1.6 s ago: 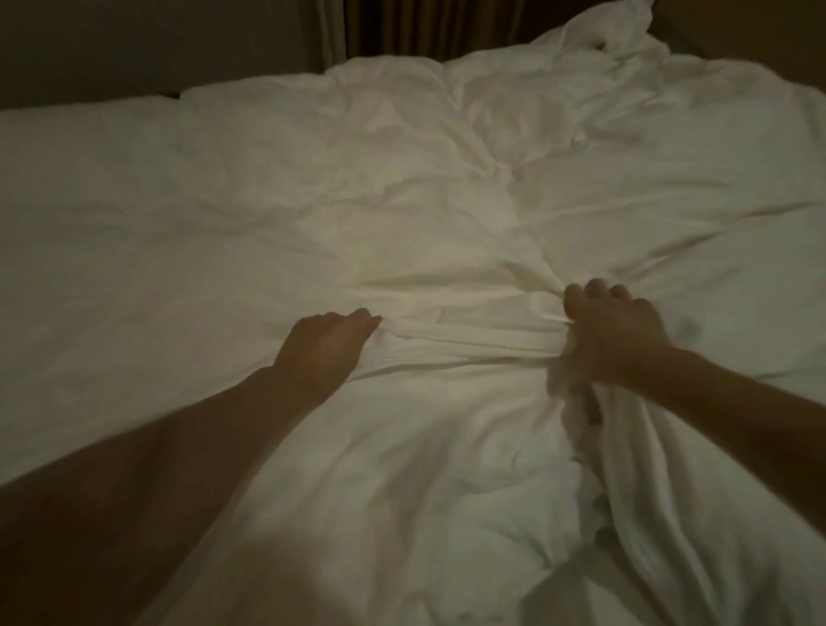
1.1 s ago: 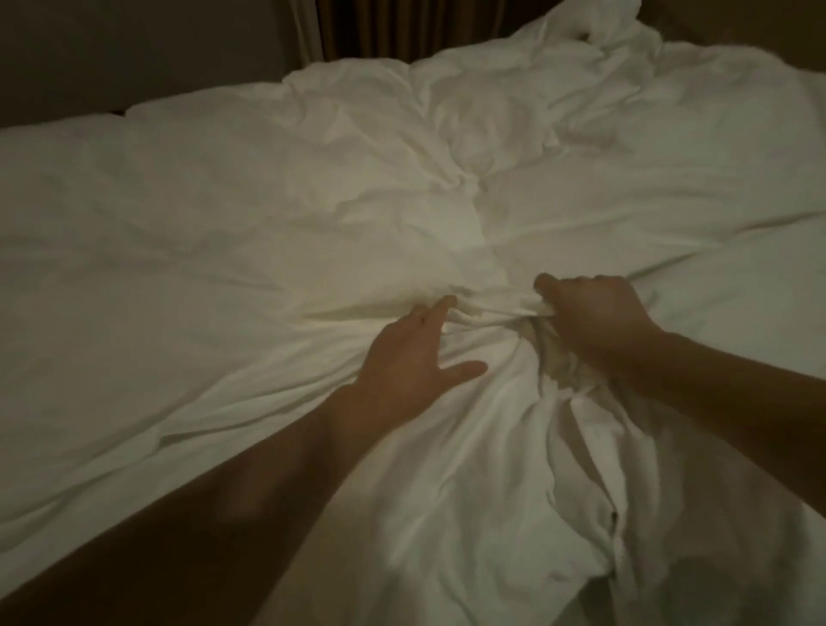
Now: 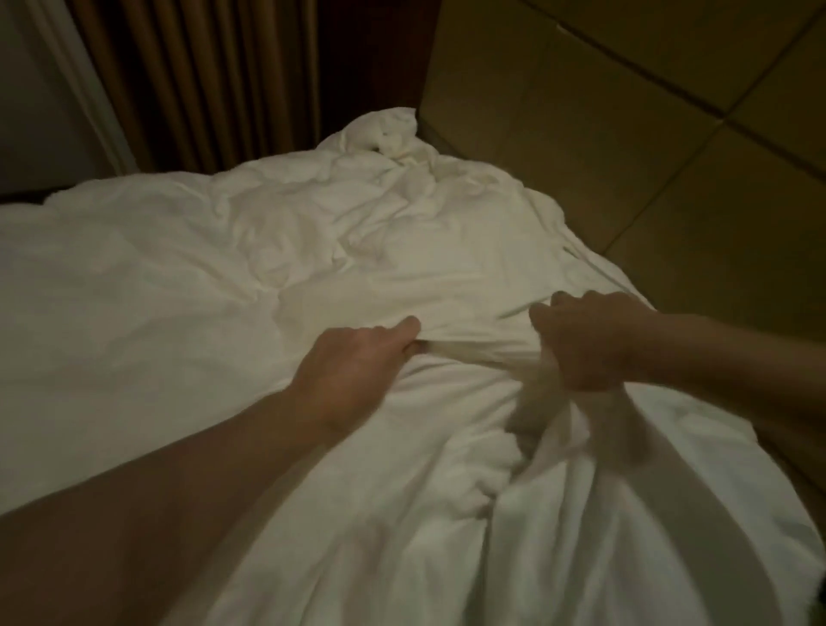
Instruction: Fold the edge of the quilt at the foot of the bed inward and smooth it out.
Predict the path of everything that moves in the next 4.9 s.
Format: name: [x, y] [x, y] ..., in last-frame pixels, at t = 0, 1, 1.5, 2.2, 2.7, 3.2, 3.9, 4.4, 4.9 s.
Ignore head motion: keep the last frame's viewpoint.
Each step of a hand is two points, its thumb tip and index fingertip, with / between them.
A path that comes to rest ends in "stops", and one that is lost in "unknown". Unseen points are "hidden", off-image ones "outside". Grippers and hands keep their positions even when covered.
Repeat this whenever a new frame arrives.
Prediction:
white quilt: [348, 336] [378, 299] [511, 314] [525, 346] [525, 333] [553, 348] [534, 343] [471, 381] [401, 403]
left hand: [426, 341]/[413, 334] [400, 307]/[391, 298] [514, 170]/[478, 181] [588, 300]/[588, 275] [556, 269]/[506, 232] [592, 274]/[580, 237] [610, 399]/[618, 368] [529, 428]/[536, 394] [402, 465]/[403, 419]
right hand: [550, 346]/[540, 314] [603, 349]/[550, 240] [616, 237]/[640, 238] [631, 372]/[644, 352] [686, 397]/[733, 441] [735, 412]/[790, 439] [630, 386]/[628, 362] [539, 474]/[552, 449] [474, 589]/[509, 554]

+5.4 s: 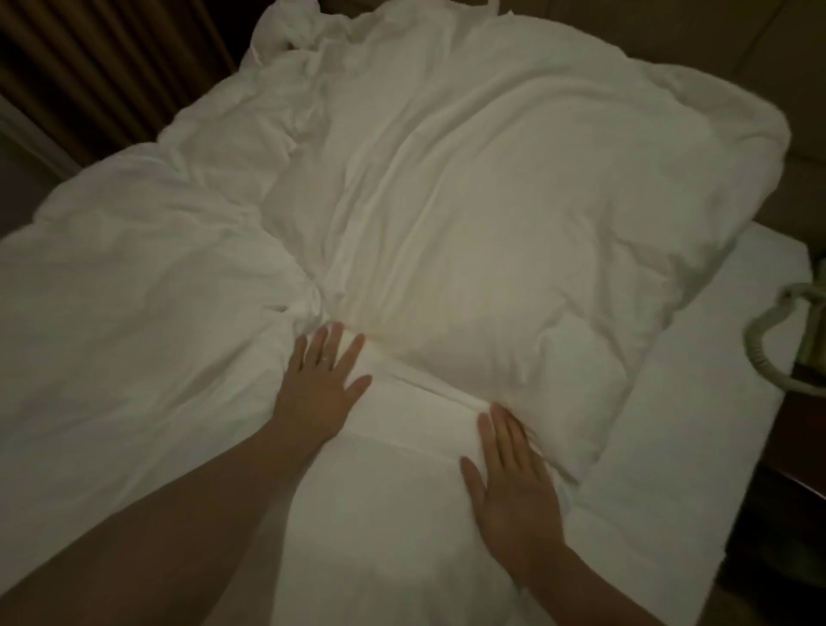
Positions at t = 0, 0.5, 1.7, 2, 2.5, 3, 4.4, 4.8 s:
white quilt: [348, 297] [333, 358] [381, 189] [342, 175] [374, 153] [394, 157] [170, 465] outside
left hand: [367, 377]/[355, 345] [382, 402]/[366, 360] [459, 161]/[436, 141] [463, 116]/[426, 129] [474, 98]/[452, 139] [427, 118]/[419, 152] [227, 557]/[204, 524] outside
right hand: [466, 461]/[484, 420] [447, 450]/[466, 405] [488, 172]/[488, 189] [446, 86]/[445, 94] [489, 36]/[501, 45] [530, 38]/[546, 31] [315, 537]/[305, 486] outside

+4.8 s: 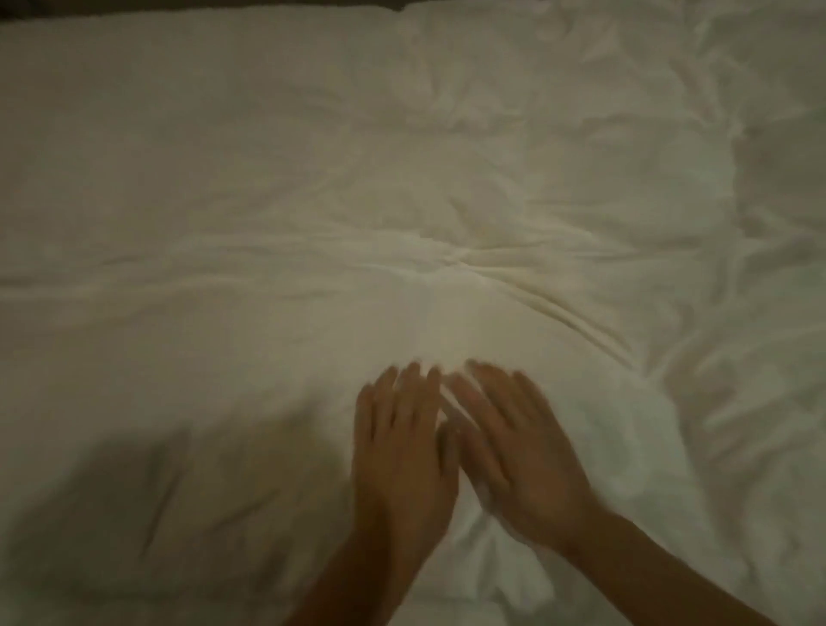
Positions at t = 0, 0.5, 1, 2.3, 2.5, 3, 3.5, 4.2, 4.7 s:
white quilt: [426, 258] [189, 267] [102, 261] outside outside outside outside outside outside
left hand: [446, 427]/[434, 376] [200, 370]/[180, 342] [61, 350]/[53, 314] outside outside outside outside outside outside
right hand: [466, 432]/[458, 386] [203, 349]/[206, 316] [102, 325]/[114, 303] outside/[34, 240] [33, 226]/[87, 227] outside outside outside outside

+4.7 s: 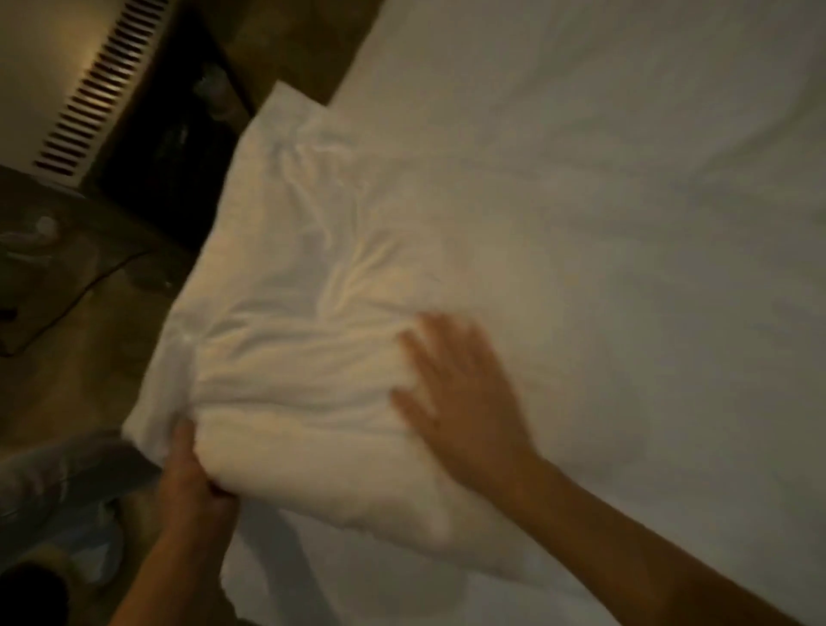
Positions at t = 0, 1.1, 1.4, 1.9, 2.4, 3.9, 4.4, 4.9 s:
white quilt: [542, 271] outside outside outside outside outside outside outside
left hand: [201, 413]/[221, 414] [709, 595]/[663, 549] [726, 613]/[656, 567] outside outside outside outside outside
right hand: [402, 388]/[410, 334] [810, 601]/[717, 547] outside outside outside outside outside outside

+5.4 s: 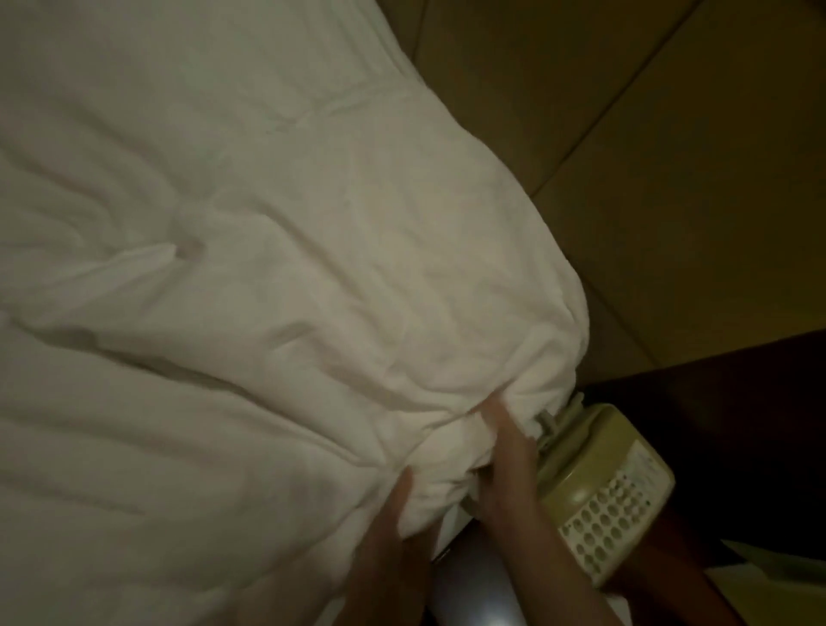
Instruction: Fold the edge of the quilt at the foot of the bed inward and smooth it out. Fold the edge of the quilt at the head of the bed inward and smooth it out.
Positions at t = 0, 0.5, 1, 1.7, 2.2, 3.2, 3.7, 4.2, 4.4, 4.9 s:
white quilt: [245, 310] [238, 227] [231, 148] [225, 105] [155, 126] outside stops

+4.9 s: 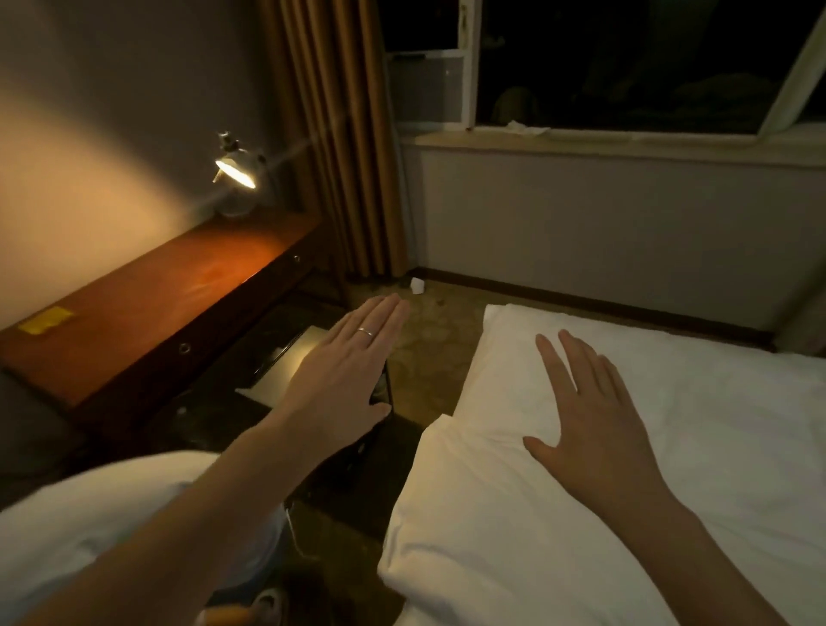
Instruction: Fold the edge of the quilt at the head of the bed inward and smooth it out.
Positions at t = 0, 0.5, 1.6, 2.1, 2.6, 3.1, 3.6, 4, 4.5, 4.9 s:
white quilt: [645, 471] [645, 471] [645, 471] [645, 471] [645, 471] [645, 471] [645, 471] [645, 471] outside outside
left hand: [407, 394]/[400, 293] [385, 300]/[385, 225] [520, 130]/[534, 86] [644, 135]/[669, 94] [793, 146]/outside outside outside outside outside outside
right hand: [510, 447]/[542, 346] [462, 357]/[491, 289] [555, 169]/[586, 128] [655, 170]/[705, 132] [772, 175]/outside outside outside outside outside outside

